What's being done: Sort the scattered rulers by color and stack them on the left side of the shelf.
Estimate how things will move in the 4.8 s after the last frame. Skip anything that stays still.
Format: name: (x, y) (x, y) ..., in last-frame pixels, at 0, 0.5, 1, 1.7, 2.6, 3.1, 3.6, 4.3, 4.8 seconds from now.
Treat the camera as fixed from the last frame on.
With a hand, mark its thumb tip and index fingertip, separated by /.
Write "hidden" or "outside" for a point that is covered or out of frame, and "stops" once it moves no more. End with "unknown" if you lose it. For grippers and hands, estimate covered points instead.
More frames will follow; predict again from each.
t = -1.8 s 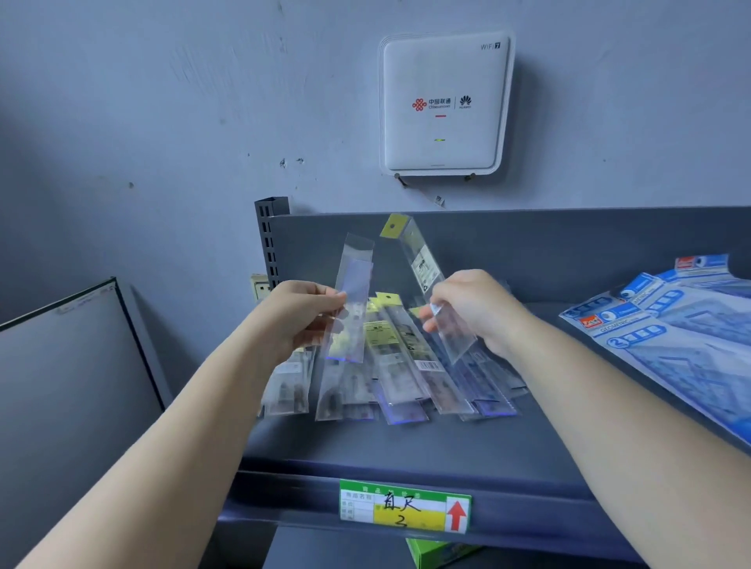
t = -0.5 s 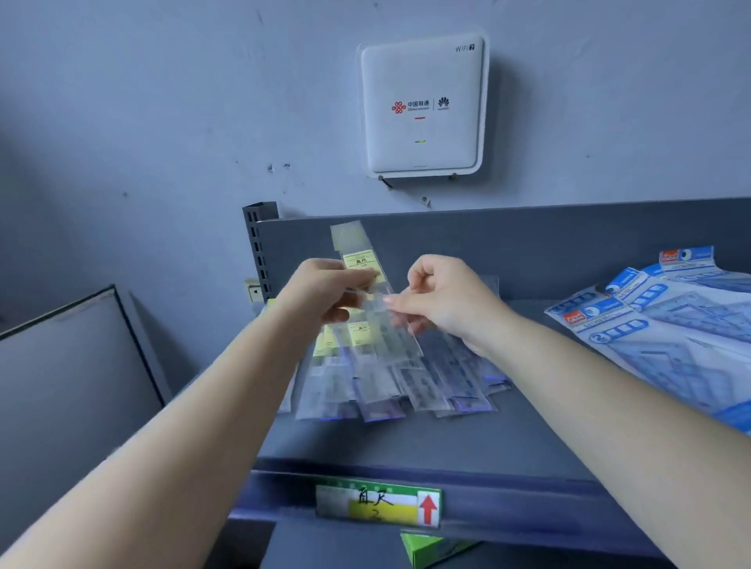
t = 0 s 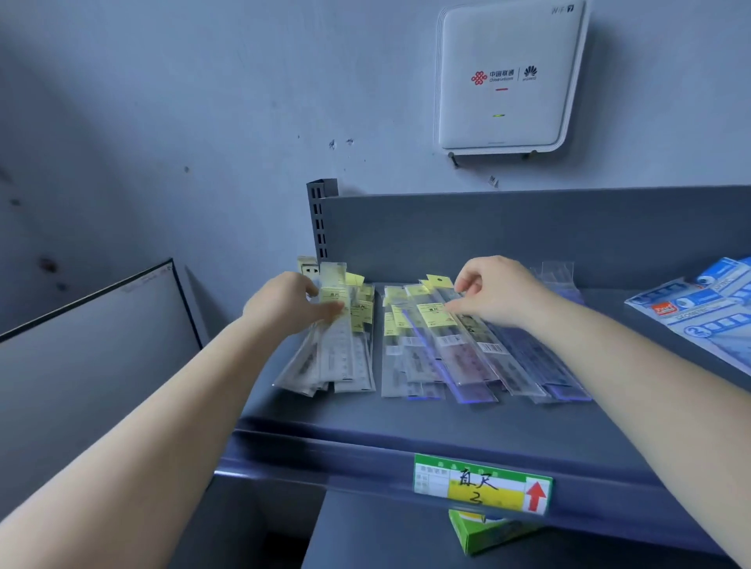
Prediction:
long transparent ruler in clear sleeve: hidden (517, 339) (517, 339) (506, 330) (509, 289) (499, 277) (590, 309) hidden hidden
clear ruler with yellow label: (447, 334) (447, 334) (454, 344) (415, 336) (399, 312) (331, 340) hidden hidden hidden
yellow-tabbed ruler with barcode: (486, 339) (486, 339) (486, 339) (486, 339) (486, 339) (486, 339) (454, 327) (436, 293) (397, 236)
left hand: (344, 300)/(314, 291) (361, 300)/(352, 287) (489, 328)/(429, 318) (442, 317)/(393, 323) (396, 286)/(383, 306) (320, 316)/(293, 329) (440, 308)/(406, 313) (417, 279)/(403, 300) (386, 266)/(386, 262)
right hand: (443, 303)/(454, 291) (495, 306)/(500, 303) (491, 345)/(550, 326) (518, 317)/(513, 333) (518, 297)/(506, 293) (497, 287)/(490, 274) (615, 312)/(618, 313) (485, 334)/(521, 346) (501, 314)/(525, 312)

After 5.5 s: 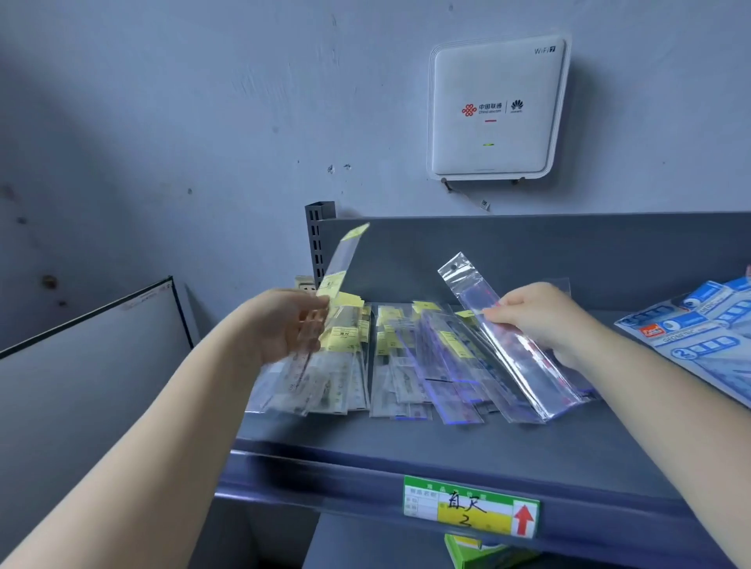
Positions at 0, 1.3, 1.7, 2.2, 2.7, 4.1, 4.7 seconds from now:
yellow-tabbed ruler with barcode: (325, 299) (240, 359) hidden hidden hidden hidden hidden
long purple ruler in clear sleeve: (507, 334) (564, 329) (580, 353) (580, 353) (580, 353) hidden hidden
bunch of yellow-labeled rulers: (334, 364) (334, 364) (334, 364) (330, 355) (311, 351) (324, 345) (324, 345)
long transparent ruler in clear sleeve: hidden (491, 361) (491, 361) hidden hidden (489, 359) (512, 310)
left hand: (328, 305)/(327, 310) (333, 334)/(305, 334) (340, 339)/(284, 326) (310, 330)/(300, 334) (302, 332)/(309, 337) (464, 347)/(426, 342) (467, 330)/(424, 333)
right hand: (483, 318)/(507, 328) (569, 308)/(556, 307) (528, 309)/(523, 295) (361, 363)/(374, 362) (332, 354)/(329, 344) (462, 366)/(497, 365) (529, 337)/(528, 336)

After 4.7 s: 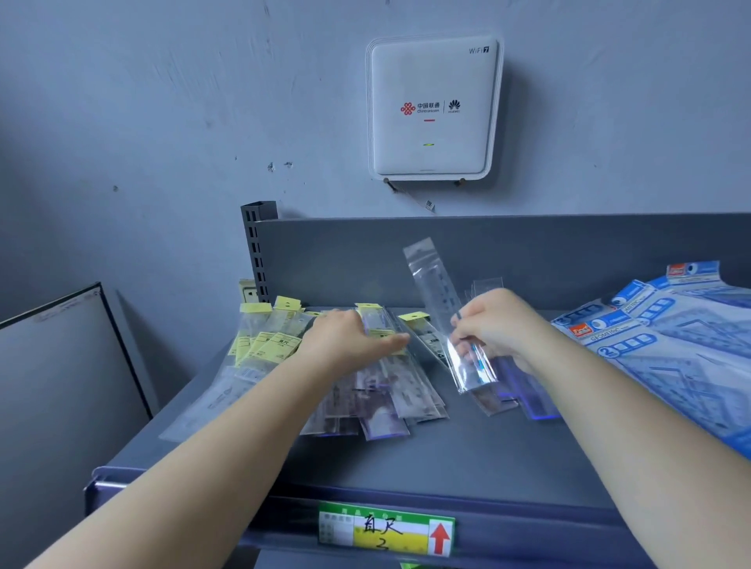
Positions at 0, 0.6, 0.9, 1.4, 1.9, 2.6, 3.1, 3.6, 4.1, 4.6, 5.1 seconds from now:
long transparent ruler in clear sleeve: (448, 314) (513, 340) hidden hidden hidden hidden hidden hidden hidden hidden hidden
clear ruler with yellow label: (393, 358) (358, 342) (356, 326) (355, 322) (355, 321) (213, 307) (282, 281) (271, 366) hidden hidden hidden
long clear ruler with yellow label and barcode: (444, 354) (444, 354) (455, 361) (462, 371) (450, 342) (287, 328) (295, 325) (502, 316) (499, 328) (496, 339) (493, 351)
short purple ruler in clear sleeve: hidden hidden hidden hidden hidden (371, 351) (371, 351) (371, 351) (371, 351) (406, 342) (488, 294)
left hand: (405, 335)/(360, 340) (369, 341)/(348, 333) (365, 314)/(354, 317) (365, 309)/(355, 310) (363, 310)/(356, 310) (217, 318)/(212, 310) (288, 296)/(280, 294) (294, 352)/(304, 325) (340, 349)/(334, 327) (346, 356)/(351, 326) (380, 352)/(356, 344)
right hand: (464, 341)/(462, 340) (520, 325)/(523, 305) (424, 348)/(439, 335) (436, 344)/(456, 343) (449, 330)/(452, 328) (290, 309)/(289, 295) (297, 302)/(296, 301) (529, 325)/(520, 320) (389, 330)/(418, 339) (398, 362)/(411, 345) (499, 311)/(506, 314)

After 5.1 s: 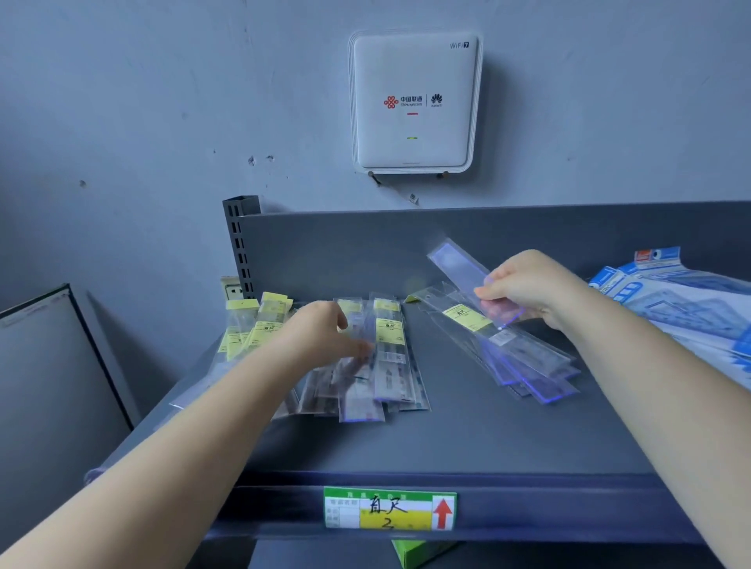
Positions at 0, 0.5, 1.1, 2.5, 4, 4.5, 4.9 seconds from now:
long clear ruler with yellow label and barcode: (487, 331) (487, 331) (487, 331) (487, 331) (498, 334) (502, 316) (491, 310)
transparent ruler in clear sleeve: (358, 364) (358, 356) (364, 283) hidden hidden hidden hidden
clear ruler with yellow label: (391, 348) (397, 349) (451, 275) (259, 352) hidden hidden hidden
bunch of purple and clear sleeved rulers: hidden hidden hidden (500, 339) (504, 312) (511, 300) (503, 292)
left hand: (373, 342)/(348, 336) (366, 351)/(332, 342) (362, 309)/(351, 313) (256, 332)/(257, 330) (462, 313)/(458, 314) (471, 283)/(470, 290) (471, 278)/(461, 281)
right hand: (485, 298)/(492, 300) (374, 347)/(422, 349) (464, 286)/(452, 280) (305, 329)/(307, 316) (491, 329)/(533, 325) (499, 299)/(501, 309) (492, 290)/(496, 292)

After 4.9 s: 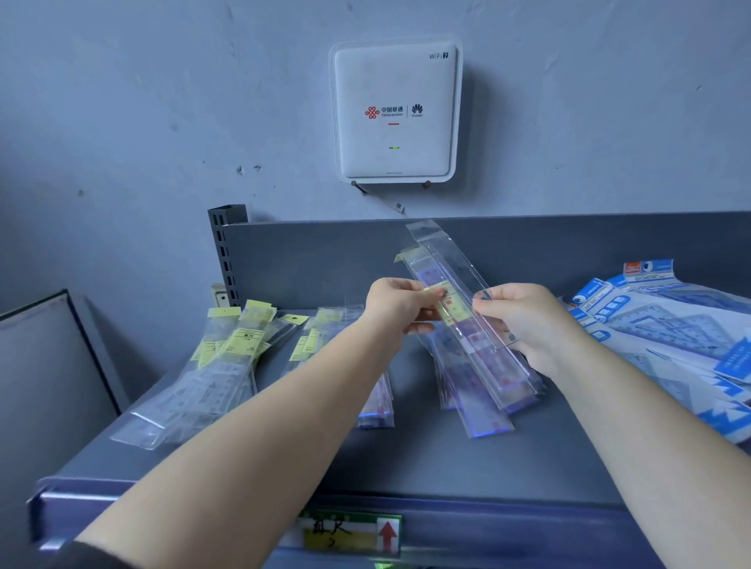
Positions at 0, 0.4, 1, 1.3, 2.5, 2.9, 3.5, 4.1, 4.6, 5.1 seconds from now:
long clear ruler with yellow label and barcode: (464, 323) (463, 320) (456, 326) (428, 297) (220, 362) hidden hidden hidden hidden hidden
bunch of purple and clear sleeved rulers: (472, 305) (475, 294) (474, 294) (483, 299) (456, 335) hidden hidden hidden hidden hidden
purple ruler in clear sleeve: hidden hidden hidden (369, 375) (370, 364) (399, 345) (464, 354) hidden hidden hidden
purple ruler in clear sleeve: hidden hidden hidden (326, 394) (326, 394) (329, 383) (310, 370) (319, 297) (462, 353) hidden
left hand: (445, 289)/(435, 293) (440, 293)/(430, 293) (441, 265)/(425, 288) (397, 245)/(388, 267) (268, 311)/(259, 301) (356, 368)/(315, 343) (335, 361)/(288, 361) (333, 315)/(310, 321) (337, 341)/(319, 333) (332, 356)/(316, 342)
right hand: (467, 302)/(469, 305) (470, 303)/(475, 301) (453, 316)/(465, 296) (473, 313)/(484, 298) (349, 374)/(382, 360) (395, 351)/(398, 339) (433, 326)/(453, 302) (314, 344)/(326, 341) (471, 342)/(485, 327) (353, 373)/(389, 359)

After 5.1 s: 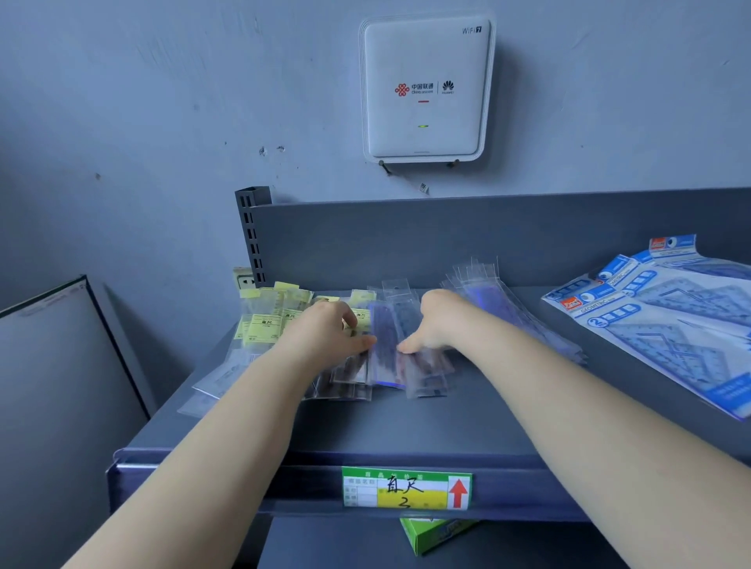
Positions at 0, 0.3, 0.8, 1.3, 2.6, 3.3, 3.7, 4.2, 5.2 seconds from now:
transparent ruler in clear sleeve: (413, 338) (432, 330) (464, 288) (498, 310) (505, 305) hidden hidden hidden hidden
transparent patterned ruler in sleeve: (418, 350) (443, 343) (450, 343) (450, 343) hidden hidden hidden hidden hidden
clear ruler with yellow label: hidden (358, 335) (358, 335) (358, 335) (358, 335) (359, 333) (325, 310) (271, 341) (271, 342)
short purple ruler in clear sleeve: hidden hidden hidden hidden hidden hidden (370, 336) (364, 334) (382, 295)
left hand: (372, 332)/(353, 320) (375, 333)/(356, 321) (375, 331)/(359, 319) (376, 334)/(364, 322) (364, 333)/(334, 333) (379, 337)/(336, 338) (295, 306)/(300, 310) (233, 339)/(241, 326) (234, 346)/(218, 344)
right hand: (395, 348)/(432, 333) (430, 346)/(454, 326) (459, 298)/(461, 292) (472, 302)/(482, 292) (390, 339)/(376, 310) (387, 336)/(385, 309) (351, 335)/(387, 341) (344, 354)/(380, 328) (393, 306)/(392, 306)

